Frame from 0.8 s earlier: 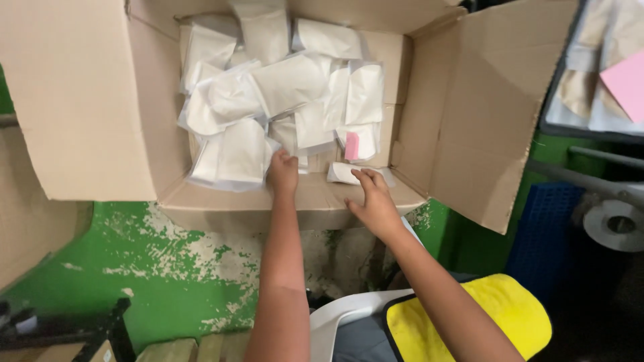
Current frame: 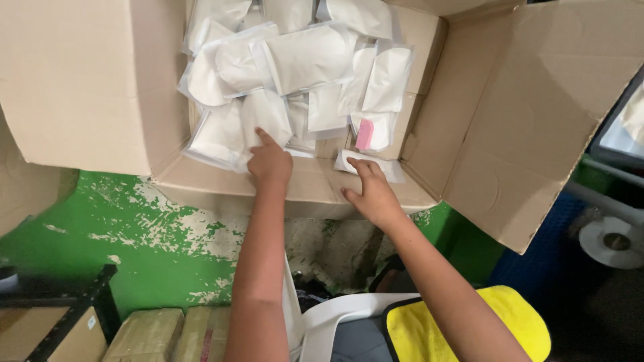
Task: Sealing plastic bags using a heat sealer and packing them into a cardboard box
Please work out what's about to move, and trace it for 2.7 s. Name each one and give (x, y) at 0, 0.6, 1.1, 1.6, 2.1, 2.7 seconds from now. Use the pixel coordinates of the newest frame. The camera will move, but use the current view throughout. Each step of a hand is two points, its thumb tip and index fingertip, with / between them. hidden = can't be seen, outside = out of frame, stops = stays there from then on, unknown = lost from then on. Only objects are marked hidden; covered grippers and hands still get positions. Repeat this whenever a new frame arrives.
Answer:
translucent white plastic bag: (266, 121) (281, 122) (292, 119) (472, 217) outside outside
yellow cloth with dark trim: (473, 330) (473, 330) (473, 330) (473, 330) (473, 330) (433, 356)
left hand: (283, 153)/(259, 132) (331, 134)/(336, 123) (345, 134)/(339, 140) (505, 265)/(504, 263) outside outside
right hand: (345, 191)/(349, 159) (362, 199)/(368, 168) (366, 195)/(375, 162) (479, 244)/(504, 240) outside outside

